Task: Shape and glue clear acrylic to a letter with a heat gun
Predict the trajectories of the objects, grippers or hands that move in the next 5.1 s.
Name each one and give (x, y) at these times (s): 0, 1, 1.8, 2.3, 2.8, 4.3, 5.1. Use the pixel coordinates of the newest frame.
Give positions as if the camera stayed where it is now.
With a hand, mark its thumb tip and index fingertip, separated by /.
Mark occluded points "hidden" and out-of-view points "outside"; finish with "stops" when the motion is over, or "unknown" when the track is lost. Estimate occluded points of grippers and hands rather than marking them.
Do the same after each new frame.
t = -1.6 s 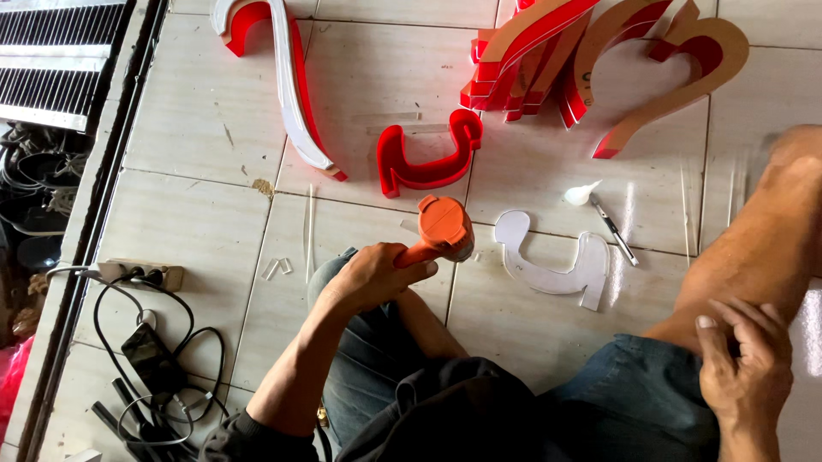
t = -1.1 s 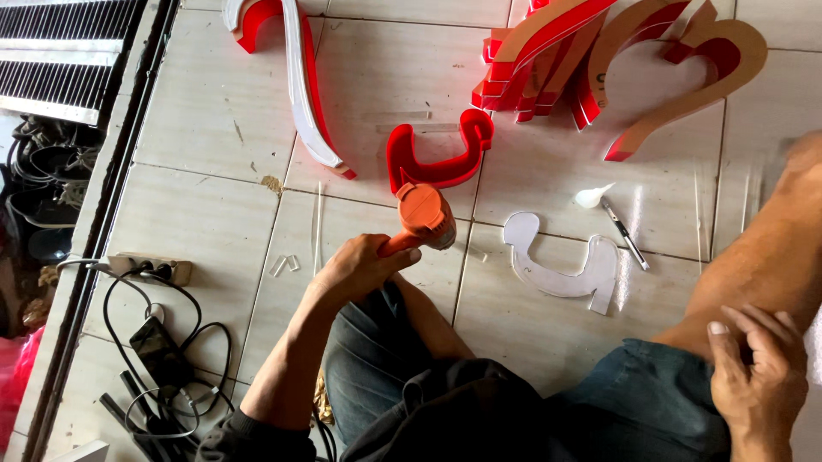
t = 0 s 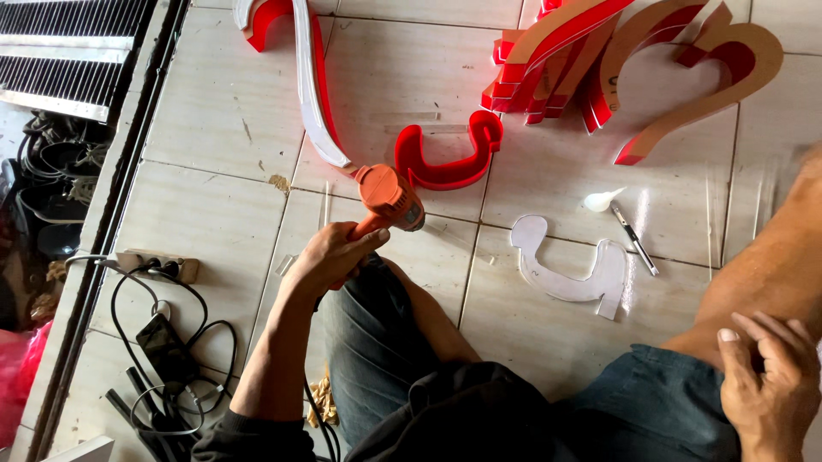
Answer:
orange heat gun: (385, 199) (446, 218) (473, 233) (482, 236) (475, 234) (424, 214) (394, 203)
left hand: (388, 232)/(363, 255) (439, 254)/(409, 272) (463, 269)/(426, 281) (473, 272)/(433, 284) (463, 270)/(428, 280) (418, 249)/(389, 268) (393, 236)/(367, 258)

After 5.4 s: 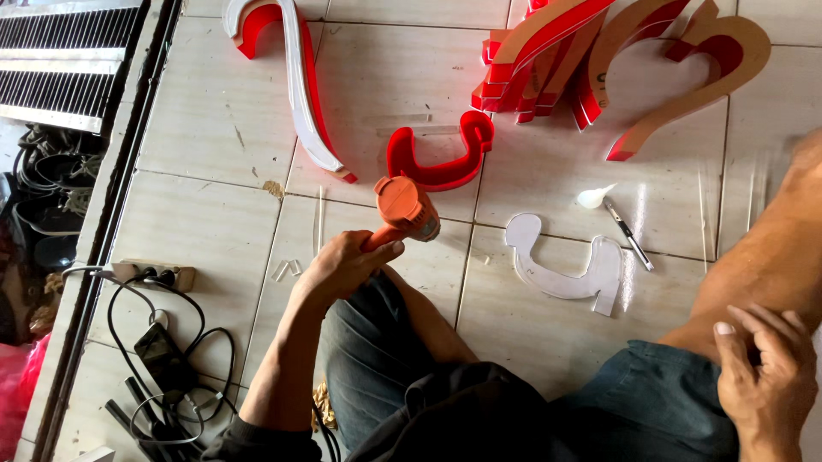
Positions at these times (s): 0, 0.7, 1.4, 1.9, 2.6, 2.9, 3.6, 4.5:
orange heat gun: (403, 210) (451, 231) (469, 237) (433, 223) (389, 207) (401, 210) (459, 235) (434, 225)
left hand: (401, 246)/(372, 266) (443, 266)/(410, 281) (459, 274)/(424, 287) (426, 260)/(397, 277) (387, 241)/(361, 263) (398, 246)/(370, 265) (449, 272)/(414, 285) (427, 262)/(394, 279)

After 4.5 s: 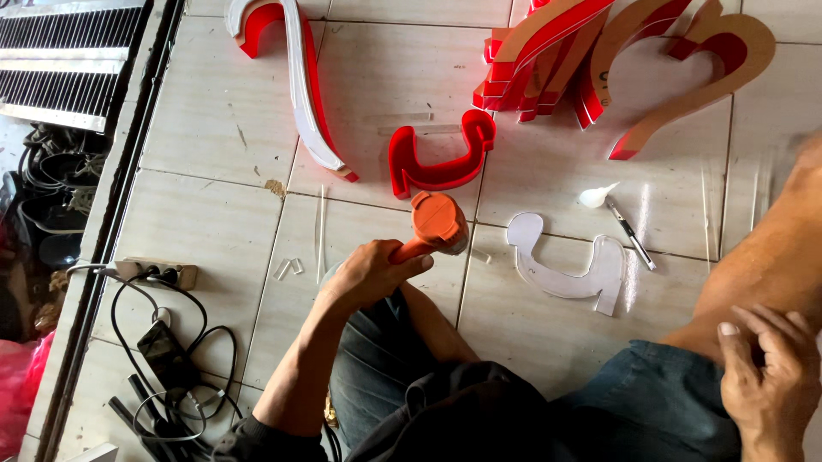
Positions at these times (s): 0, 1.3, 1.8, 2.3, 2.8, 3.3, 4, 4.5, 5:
orange heat gun: (435, 225) (448, 239) (451, 265) (248, 203) (254, 225) stops
small red U-shaped letter: (442, 172) (442, 172) (442, 172) (442, 172) (442, 172) (444, 188) (435, 223) stops
clear acrylic strip: (434, 231) (434, 231) (434, 231) (434, 231) (434, 231) (502, 263) (468, 167) (461, 177) (463, 173)
left hand: (428, 261)/(395, 278) (436, 264)/(419, 289) (419, 311)/(420, 266) (268, 231)/(234, 224) (296, 243)/(262, 210) (437, 209)/(441, 206) (445, 198)/(437, 199) (443, 190)/(436, 195) (445, 208)/(440, 206)

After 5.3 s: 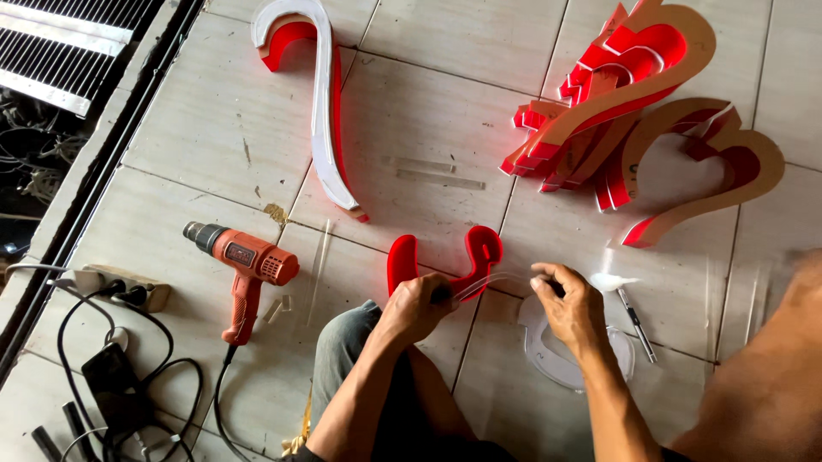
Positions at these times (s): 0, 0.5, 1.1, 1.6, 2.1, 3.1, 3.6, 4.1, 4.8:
orange heat gun: (245, 257) (245, 257) (245, 257) (245, 257) (245, 257) (245, 257) (248, 257) (271, 256) (409, 302)
small red U-shaped letter: (448, 285) (456, 249) stops
clear acrylic strip: (493, 275) (490, 294) (478, 284) (468, 287) (466, 289) (452, 292) (448, 287) (448, 287) hidden
left hand: (455, 304)/(452, 296) (443, 286)/(442, 279) (433, 281)/(444, 277) (429, 290)/(433, 291) (438, 286)/(440, 287) (423, 272)/(427, 261) (261, 322)/(238, 304) (294, 317)/(285, 320) (411, 363)/(393, 376)
right hand: (533, 282)/(535, 272) (541, 337)/(543, 311) (663, 434)/(671, 411) (637, 419)/(644, 399) (634, 416)/(639, 395) (630, 417)/(635, 392) (768, 445)/(783, 435) (751, 446)/(765, 435) (753, 447)/(762, 437)

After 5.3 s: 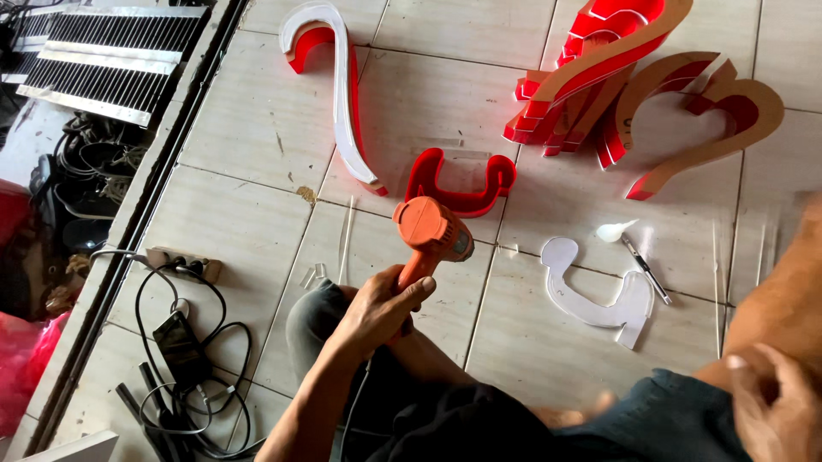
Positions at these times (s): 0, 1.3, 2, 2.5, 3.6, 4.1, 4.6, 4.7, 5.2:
orange heat gun: (430, 234) (471, 225) (442, 230) (417, 231) (448, 230) (466, 225) (474, 225) (472, 224) (456, 227)
left hand: (430, 277)/(413, 297) (473, 265)/(456, 283) (443, 267)/(432, 285) (420, 270)/(408, 290) (448, 267)/(435, 285) (466, 266)/(452, 283) (474, 264)/(456, 282) (472, 263)/(456, 282) (456, 264)/(443, 283)
right hand: (738, 360)/(756, 349) (697, 337)/(715, 322) (699, 339)/(709, 326) stops

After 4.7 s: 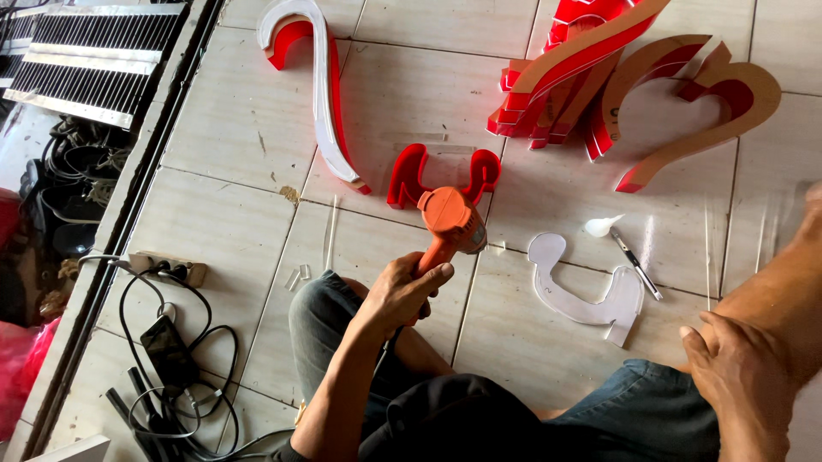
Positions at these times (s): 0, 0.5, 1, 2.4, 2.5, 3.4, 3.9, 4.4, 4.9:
orange heat gun: (450, 223) (433, 227) (415, 227) (404, 230) (404, 230) (422, 227) (440, 227) (460, 223) (474, 220)
left hand: (449, 264)/(434, 284) (432, 266)/(420, 285) (415, 265)/(402, 286) (403, 267)/(395, 284) (404, 268)/(395, 287) (421, 265)/(407, 285) (437, 267)/(423, 285) (455, 264)/(438, 281) (469, 261)/(452, 278)

